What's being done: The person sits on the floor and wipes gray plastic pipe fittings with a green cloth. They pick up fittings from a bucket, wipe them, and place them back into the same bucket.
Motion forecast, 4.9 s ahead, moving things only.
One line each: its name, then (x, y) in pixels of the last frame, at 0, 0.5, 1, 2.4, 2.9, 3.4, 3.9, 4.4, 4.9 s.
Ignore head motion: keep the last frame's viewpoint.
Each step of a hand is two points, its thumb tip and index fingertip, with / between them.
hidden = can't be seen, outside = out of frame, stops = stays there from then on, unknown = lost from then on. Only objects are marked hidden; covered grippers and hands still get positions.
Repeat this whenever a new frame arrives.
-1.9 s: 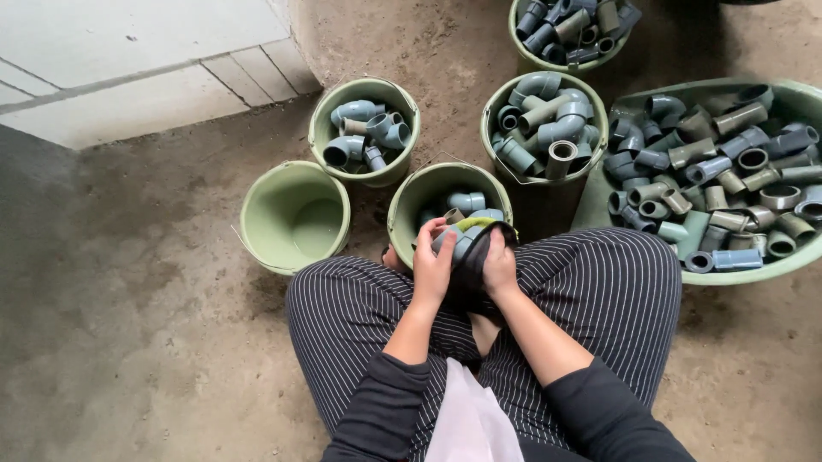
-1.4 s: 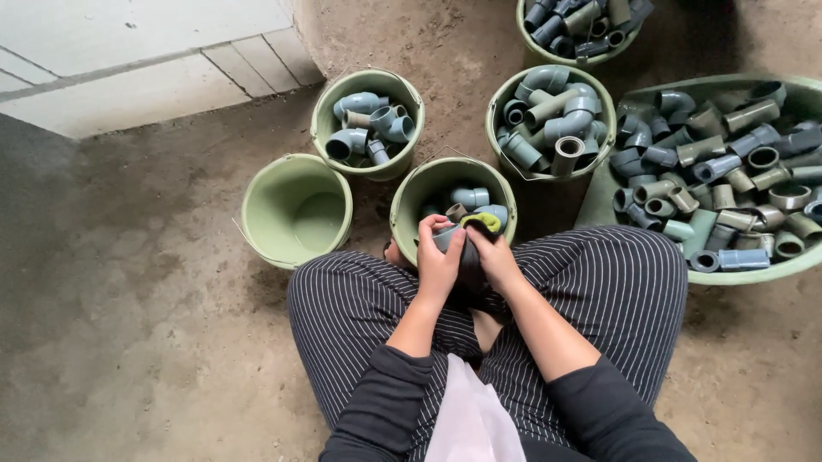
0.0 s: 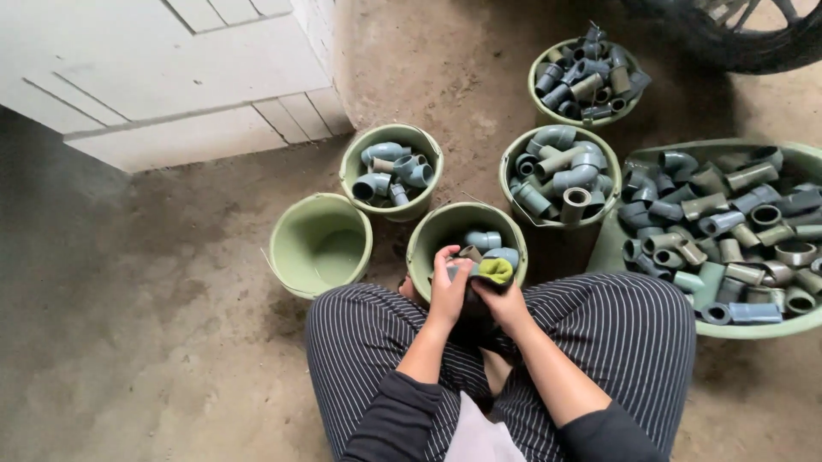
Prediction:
green and black cloth: (489, 276) (513, 281) (514, 256) (505, 273) (527, 269) (491, 279) (485, 284) (479, 273) (497, 266)
blue-gray elbow pipe fitting: (462, 271) (494, 264) (474, 272) (489, 290) (475, 270) (471, 283) (459, 263) (466, 275) (485, 261)
left hand: (469, 262)/(457, 250) (497, 278)/(483, 264) (463, 255)/(475, 259) (471, 296)/(488, 278) (473, 293)/(466, 257) (469, 298)/(478, 264) (453, 257)/(457, 252) (459, 256)/(475, 255) (478, 271)/(463, 257)
right hand: (463, 283)/(478, 267) (522, 253)/(520, 253) (510, 249)/(510, 242) (498, 249)/(495, 253) (483, 280)/(496, 240) (490, 258)/(493, 255) (492, 262)/(495, 260) (452, 305)/(482, 246) (516, 260)/(511, 255)

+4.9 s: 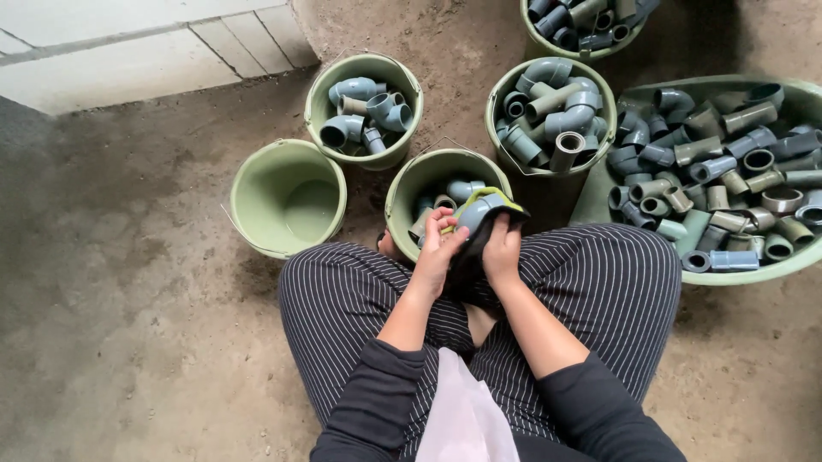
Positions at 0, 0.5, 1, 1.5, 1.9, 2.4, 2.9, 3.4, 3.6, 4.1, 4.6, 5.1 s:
green and black cloth: (485, 221) (474, 232) (471, 232) (482, 249) (486, 221) (462, 242) (456, 258) (465, 244) (491, 220) (487, 219) (488, 217) (499, 221)
blue-gray elbow pipe fitting: (473, 216) (458, 212) (455, 218) (466, 228) (454, 224) (432, 206) (450, 208) (434, 199) (422, 203) (475, 242) (466, 245) (483, 224)
left hand: (466, 228)/(449, 211) (442, 219)/(445, 207) (444, 209)/(445, 204) (471, 249)/(464, 210) (462, 231)/(453, 222) (426, 215)/(456, 195) (453, 222)/(445, 197) (431, 209)/(423, 188) (412, 207)/(419, 194) (473, 240)/(486, 226) (451, 219)/(445, 242) (482, 242)/(479, 243)
right hand: (506, 214)/(500, 208) (460, 232)/(465, 217) (467, 241)/(467, 217) (482, 259)/(471, 244) (507, 203)/(475, 201) (467, 246)/(460, 223) (457, 248)/(438, 236) (489, 214)/(458, 212) (484, 226)/(495, 200) (501, 236)/(497, 193) (473, 221)/(495, 199) (493, 206)/(517, 202)

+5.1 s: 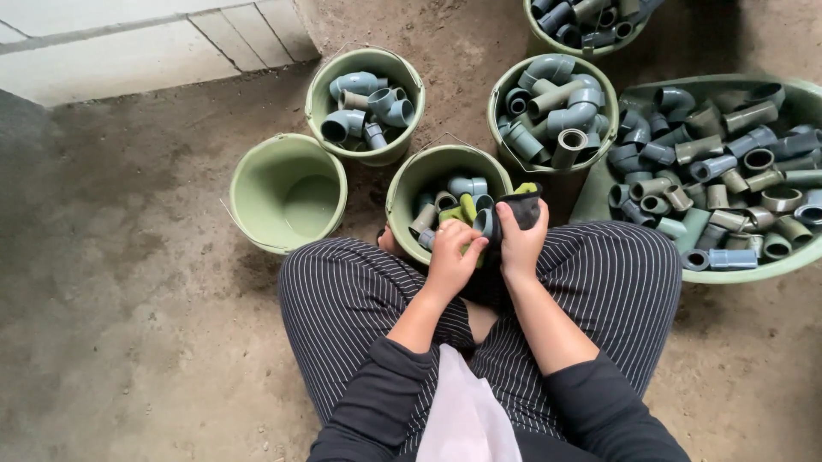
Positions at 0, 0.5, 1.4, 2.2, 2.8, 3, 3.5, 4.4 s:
green and black cloth: (503, 218) (504, 229) (480, 227) (500, 208) (546, 204) (539, 204) (507, 219) (468, 253)
blue-gray elbow pipe fitting: (487, 221) (481, 234) (471, 236) (365, 118) (376, 128) stops
gray straight pipe coupling: (444, 201) (444, 201) (444, 201) (444, 201) (451, 194) (453, 191) (473, 212) (474, 228)
left hand: (486, 239)/(483, 240) (460, 224)/(476, 226) (469, 236)/(475, 243) (355, 115)/(362, 112) (452, 185)/(452, 187) (444, 205)/(446, 201) (457, 209)/(458, 210) (463, 215)/(464, 226)
right hand: (498, 203)/(521, 199) (520, 207)/(513, 222) (506, 217)/(485, 233) (536, 167)/(512, 175) (562, 201)/(548, 201) (512, 202)/(504, 196) (480, 220)/(481, 193) (482, 209)/(457, 211)

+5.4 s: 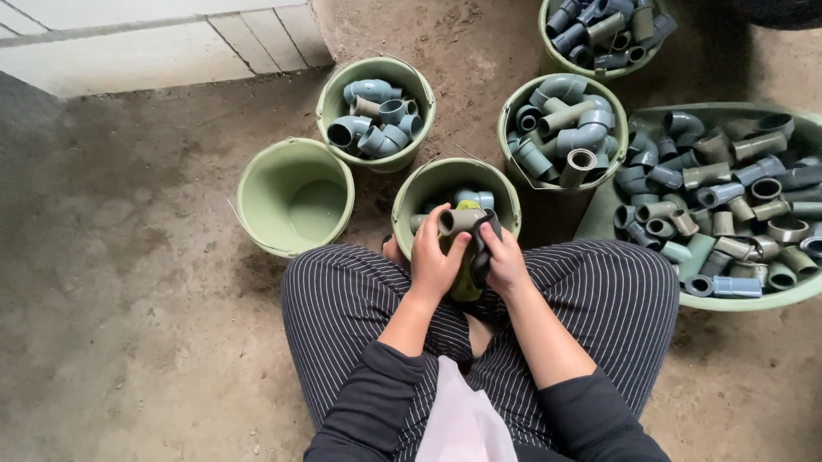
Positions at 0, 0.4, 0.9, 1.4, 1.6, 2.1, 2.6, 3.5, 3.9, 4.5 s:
green and black cloth: (475, 257) (468, 261) (476, 254) (483, 257) (474, 256) (484, 259) (487, 253) (483, 239) (500, 241) (473, 247)
gray straight pipe coupling: (462, 222) (455, 232) (467, 224) (473, 229) (464, 223) (469, 227) (466, 230) (468, 265) (484, 250) (457, 238)
left hand: (469, 233)/(447, 205) (460, 228)/(454, 217) (470, 229)/(453, 210) (496, 262)/(468, 200) (463, 222)/(457, 216) (483, 230)/(476, 218) (460, 220)/(467, 214) (452, 224)/(485, 255) (476, 241)/(465, 238) (435, 225)/(450, 225)
right hand: (481, 219)/(472, 230) (477, 232)/(467, 227) (476, 235)/(470, 228) (494, 211)/(480, 222) (465, 236)/(461, 238) (491, 212)/(483, 230) (495, 221)/(496, 236) (467, 243)/(473, 242) (508, 219)/(502, 232) (484, 234)/(470, 234)

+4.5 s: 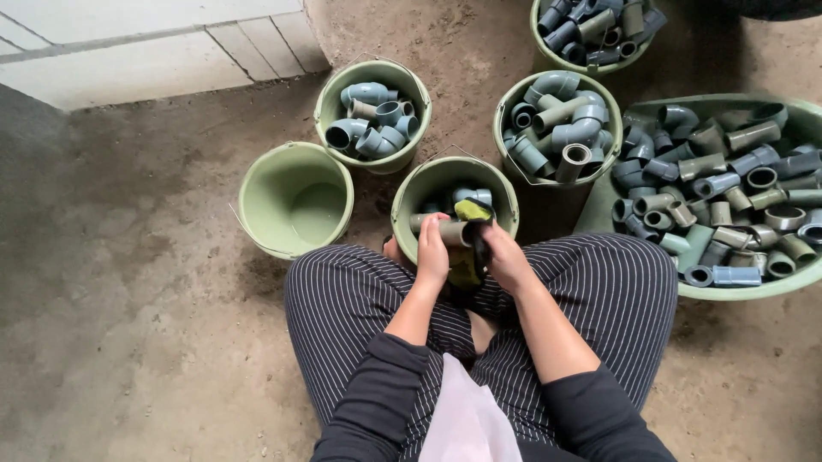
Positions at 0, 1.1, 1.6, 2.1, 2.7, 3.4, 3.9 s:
green and black cloth: (470, 241) (487, 253) (486, 272) (517, 255) (521, 237) (476, 254) (468, 263)
gray straight pipe coupling: (453, 232) (469, 227) (431, 199) (386, 73) (395, 73) stops
gray straight pipe coupling: (420, 222) (420, 222) (420, 222) (420, 222) hidden hidden (459, 250)
left hand: (432, 221)/(447, 221) (452, 224)/(455, 222) (410, 207)/(413, 203) (366, 104)/(352, 106) (436, 219)/(439, 213) (470, 231)/(470, 233) (445, 213)/(452, 222)
right hand: (480, 228)/(467, 228) (487, 238)/(479, 222) (495, 232)/(490, 244) (515, 202)/(490, 210) (520, 225)/(498, 232) (484, 218)/(460, 225) (459, 251)/(455, 241)

